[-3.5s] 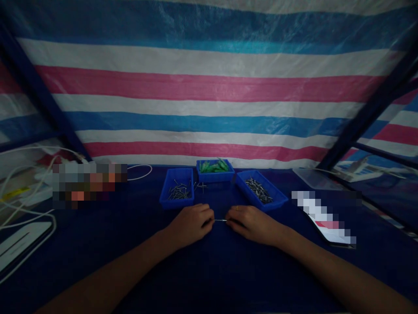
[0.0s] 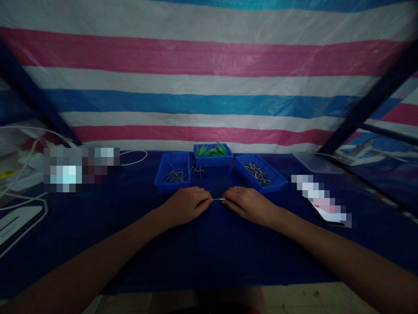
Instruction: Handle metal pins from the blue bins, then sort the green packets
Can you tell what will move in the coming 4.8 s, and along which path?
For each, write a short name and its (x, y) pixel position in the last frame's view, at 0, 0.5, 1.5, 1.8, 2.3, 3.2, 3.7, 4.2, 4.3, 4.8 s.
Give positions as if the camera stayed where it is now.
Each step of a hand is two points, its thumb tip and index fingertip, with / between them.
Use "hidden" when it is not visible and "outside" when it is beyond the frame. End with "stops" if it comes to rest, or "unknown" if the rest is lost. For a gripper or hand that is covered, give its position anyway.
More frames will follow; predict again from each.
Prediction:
thin metal pin: (218, 200) (218, 197) (216, 199) (216, 209) (212, 225) (216, 234) (213, 240) (212, 235) (213, 237) (214, 240)
left hand: (212, 201)/(210, 205) (210, 201)/(209, 204) (212, 204)/(209, 209) (210, 211)/(210, 215) (205, 230)/(209, 231) (209, 241)/(211, 234) (210, 247)/(214, 239) (207, 242)/(207, 238) stops
right hand: (223, 202)/(224, 203) (223, 202)/(222, 200) (222, 201)/(225, 207) (220, 213)/(225, 219) (219, 228)/(218, 228) (221, 240)/(217, 241) (217, 249)/(212, 249) (219, 246)/(214, 230) (220, 245)/(215, 232) (220, 245)/(216, 245)

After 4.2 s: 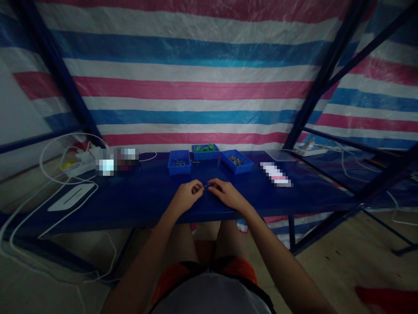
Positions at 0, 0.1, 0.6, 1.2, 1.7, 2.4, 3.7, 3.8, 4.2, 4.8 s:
thin metal pin: (206, 186) (207, 187) (207, 189) (206, 188) (206, 187) (206, 187) (226, 163) (235, 158) hidden hidden
left hand: (203, 190)/(203, 189) (204, 190)/(204, 190) (204, 190)/(205, 190) (203, 187)/(203, 193) (202, 188)/(203, 190) (201, 185)/(201, 193) (199, 185)/(201, 188) (199, 186)/(201, 189) (193, 172)/(192, 167) (191, 169)/(188, 169)
right hand: (209, 188)/(207, 184) (210, 188)/(207, 186) (210, 190)/(208, 192) (212, 186)/(210, 190) (212, 188)/(211, 191) (211, 186)/(212, 192) (230, 165)/(229, 167) (236, 159)/(236, 162) (230, 168)/(232, 168) (222, 166)/(222, 164)

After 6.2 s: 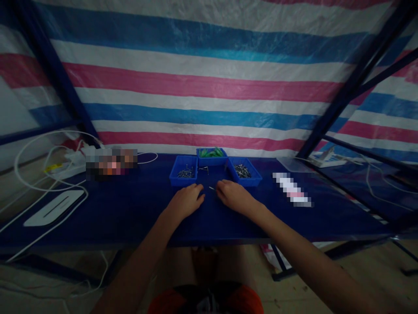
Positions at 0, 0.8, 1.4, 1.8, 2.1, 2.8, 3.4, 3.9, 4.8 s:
thin metal pin: (212, 188) (214, 211) (215, 209) (215, 209) (214, 208) (214, 207) (212, 208) (212, 210) (216, 212)
left hand: (204, 195)/(204, 193) (210, 210)/(211, 212) (208, 211)/(210, 213) (209, 209)/(210, 213) (209, 208)/(210, 211) (204, 210)/(210, 213) (206, 208)/(208, 213) (211, 213)/(212, 214) (213, 215)/(214, 217)
right hand: (217, 191)/(218, 191) (220, 211)/(220, 213) (223, 208)/(221, 210) (224, 209)/(221, 212) (224, 210)/(221, 213) (222, 204)/(221, 208) (218, 209)/(215, 212) (220, 214)/(218, 217) (219, 217)/(220, 217)

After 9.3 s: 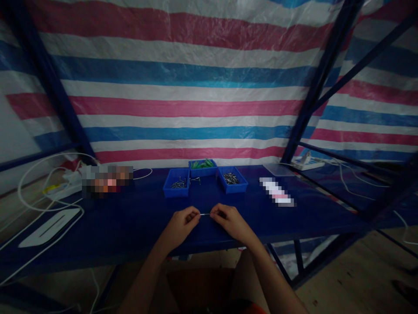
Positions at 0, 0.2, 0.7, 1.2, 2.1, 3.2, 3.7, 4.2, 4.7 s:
right hand: (212, 215)/(212, 218) (211, 218)/(212, 220) (213, 213)/(213, 218) (211, 216)/(212, 219) (212, 213)/(213, 221) (211, 212)/(210, 214) (216, 182)/(215, 179) (195, 186)/(196, 186) (204, 187)/(202, 189)

